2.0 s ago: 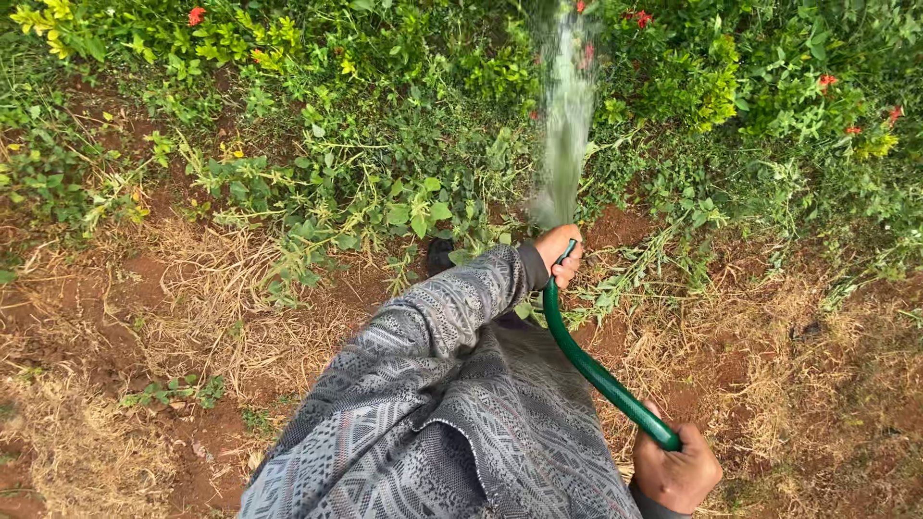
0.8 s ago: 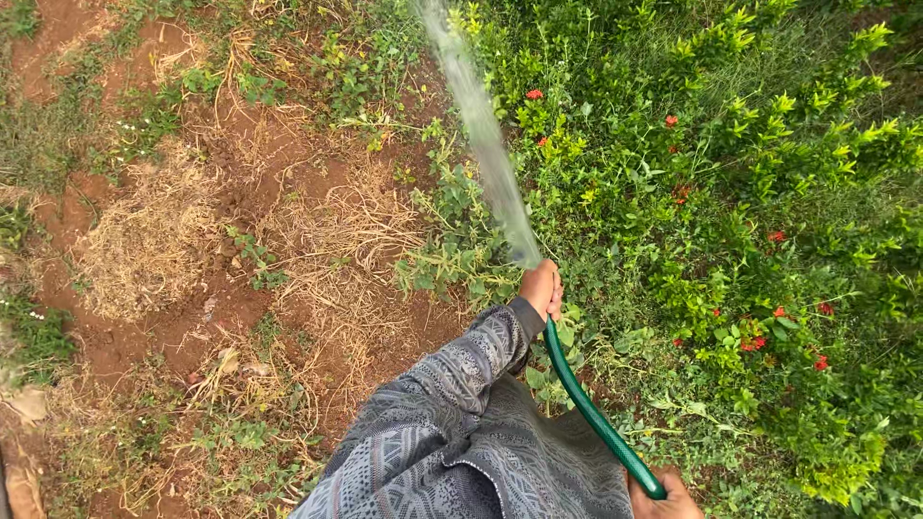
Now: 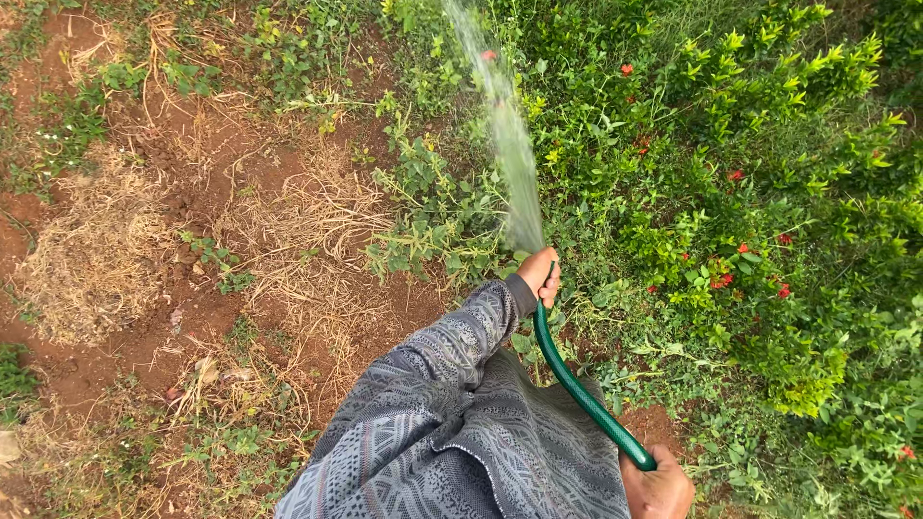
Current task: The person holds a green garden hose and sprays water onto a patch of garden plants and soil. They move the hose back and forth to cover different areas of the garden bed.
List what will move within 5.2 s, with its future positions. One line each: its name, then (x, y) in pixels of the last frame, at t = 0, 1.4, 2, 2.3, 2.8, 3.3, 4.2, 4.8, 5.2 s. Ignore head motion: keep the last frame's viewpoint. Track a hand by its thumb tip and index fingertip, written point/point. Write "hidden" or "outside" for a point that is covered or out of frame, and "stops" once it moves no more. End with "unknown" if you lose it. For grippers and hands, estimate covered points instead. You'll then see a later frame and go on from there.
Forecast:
green garden hose: (577, 391) outside outside outside outside outside outside outside outside
left hand: (562, 251)/(557, 268) outside outside outside outside outside outside outside outside
right hand: (623, 447)/(638, 462) outside outside outside outside outside outside outside outside

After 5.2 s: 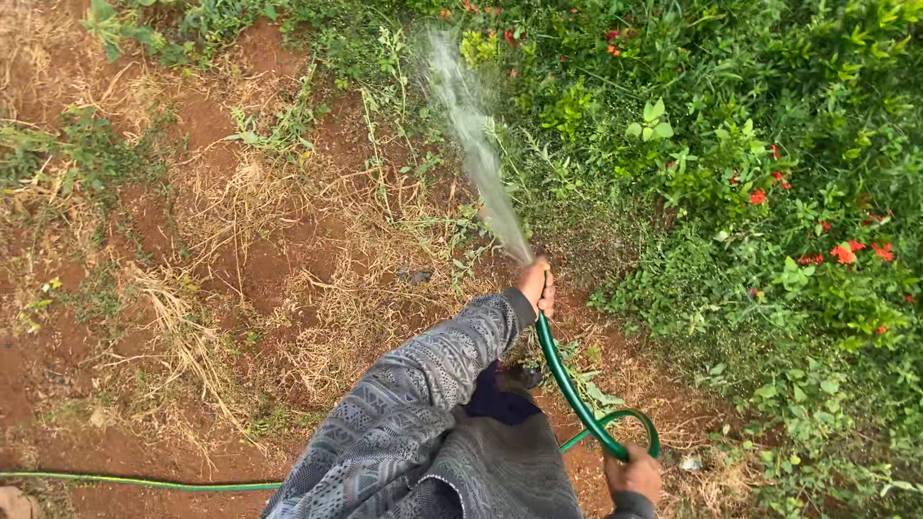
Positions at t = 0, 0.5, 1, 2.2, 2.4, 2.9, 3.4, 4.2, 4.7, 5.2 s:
green garden hose: (573, 399) (533, 290) (535, 250) (508, 238) (502, 242) (495, 249) (498, 251) stops
left hand: (551, 267)/(548, 281) (522, 210)/(520, 222) (525, 183)/(523, 195) (514, 170)/(508, 182) (512, 176)/(506, 187) (512, 189)/(505, 195) (514, 185)/(509, 194) (517, 186)/(510, 194) (522, 191)/(515, 199) (521, 196)/(514, 202)
right hand: (603, 441)/(620, 438) (540, 308)/(549, 300) (541, 264)/(547, 259) (509, 251)/(518, 246) (502, 254)/(512, 249) (493, 259)/(503, 258) (494, 261)/(506, 260) (493, 261)/(503, 256) (494, 264)/(504, 260) (492, 267)/(502, 266)

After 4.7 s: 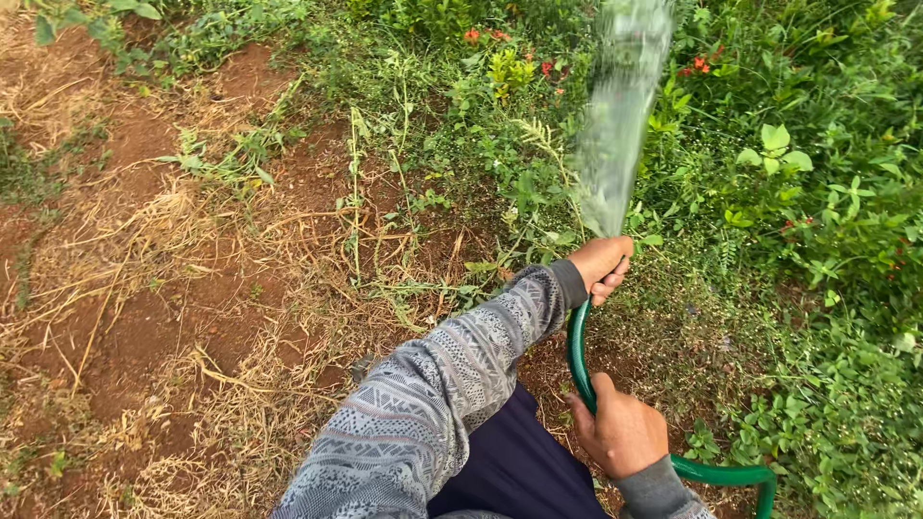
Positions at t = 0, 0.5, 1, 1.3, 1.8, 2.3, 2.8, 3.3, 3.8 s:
green garden hose: (580, 375) (577, 382) (584, 376) (588, 376) (582, 384) (605, 379) (593, 388) (596, 373) (585, 393)
left hand: (629, 255)/(618, 268) (630, 263)/(617, 273) (630, 253)/(620, 267) (625, 247)/(618, 261) (627, 255)/(616, 270) (624, 230)/(621, 259) (631, 249)/(619, 273) (640, 244)/(626, 264) (638, 260)/(621, 283)
right hand: (570, 399)/(593, 393) (567, 405)/(592, 404) (575, 399)/(599, 401) (576, 400)/(603, 401) (573, 405)/(599, 406) (597, 401)/(623, 411) (587, 408)/(610, 409) (585, 398)/(610, 403) (577, 417)/(602, 416)

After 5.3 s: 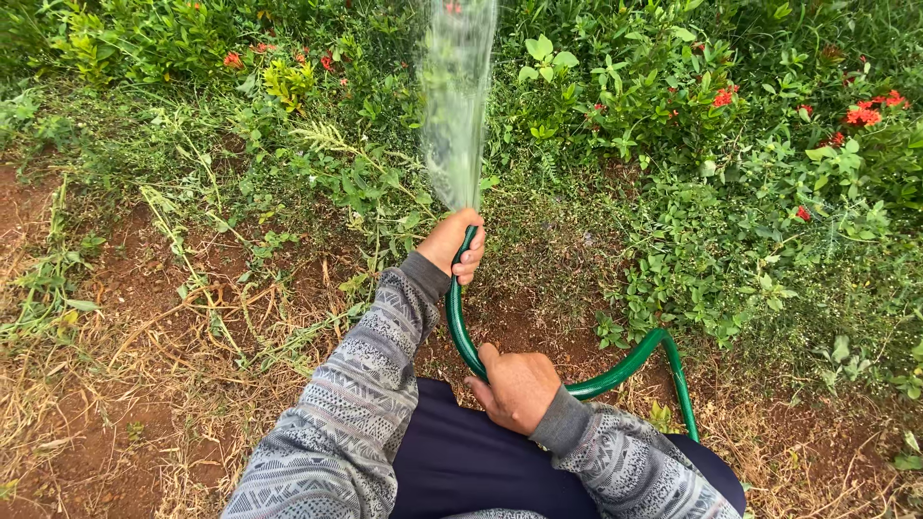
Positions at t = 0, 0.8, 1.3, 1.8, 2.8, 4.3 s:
green garden hose: (466, 349) (479, 334) (482, 325) (487, 315) (486, 318) (493, 313)
left hand: (480, 218)/(470, 242) (466, 197)/(464, 221) (462, 190)/(462, 213) (452, 182)/(453, 201) (465, 183)/(463, 205) (458, 179)/(459, 199)
right hand: (470, 384)/(493, 370) (480, 361)/(500, 347) (484, 353)/(505, 339) (487, 339)/(508, 328) (486, 344)/(506, 331) (492, 338)/(511, 325)

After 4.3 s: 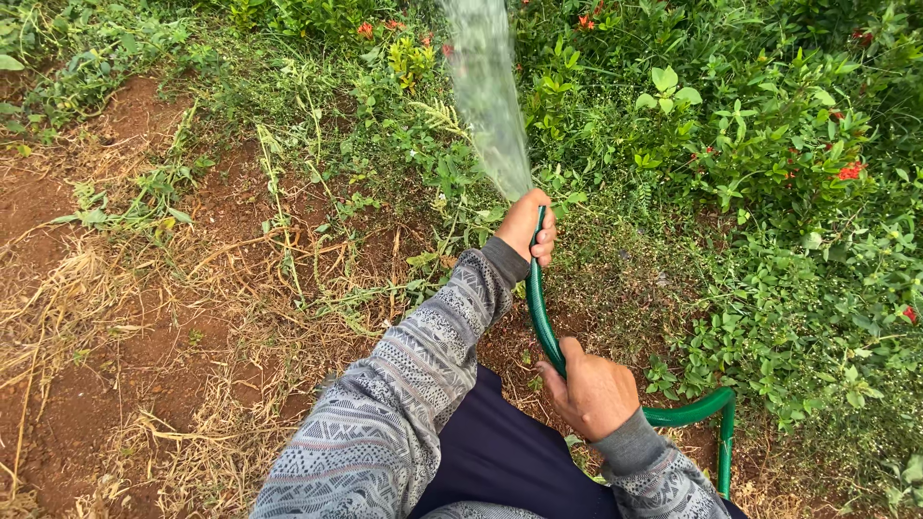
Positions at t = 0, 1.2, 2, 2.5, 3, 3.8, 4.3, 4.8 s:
left hand: (547, 200)/(544, 220) (551, 198)/(546, 220) (553, 206)/(547, 226) (551, 203)/(546, 223) (544, 196)/(541, 216) (536, 190)/(536, 210) (530, 189)/(533, 208) (538, 193)/(539, 212)

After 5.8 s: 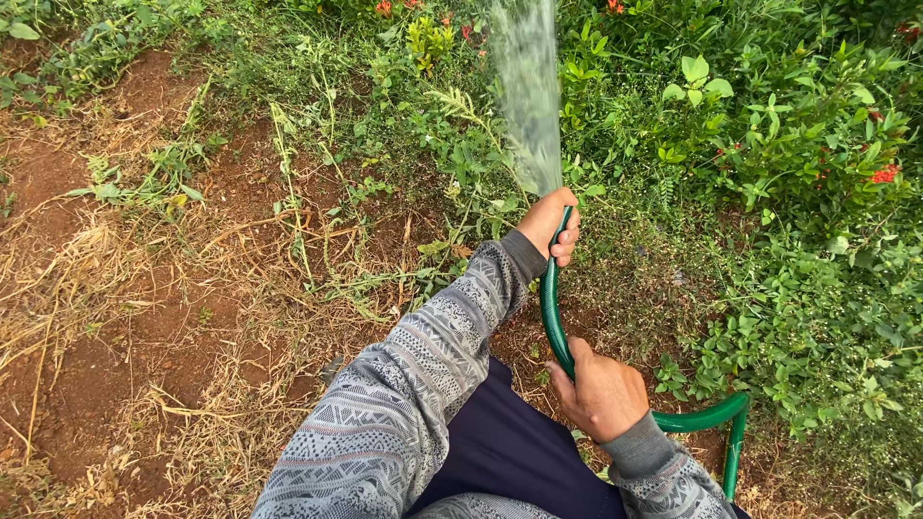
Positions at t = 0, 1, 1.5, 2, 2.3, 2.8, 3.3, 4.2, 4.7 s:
left hand: (574, 199)/(566, 222) (577, 202)/(568, 225) (576, 203)/(568, 226) (581, 216)/(569, 238) (586, 222)/(571, 242) (595, 209)/(581, 228) (598, 216)/(583, 234) (597, 225)/(585, 248) (603, 232)/(589, 253)
right hand: (551, 366)/(573, 360) (550, 369)/(570, 356) (550, 369)/(570, 354) (540, 382)/(565, 374) (539, 386)/(564, 377) (546, 367)/(567, 358) (545, 373)/(565, 354) (547, 388)/(572, 379) (546, 393)/(571, 386)

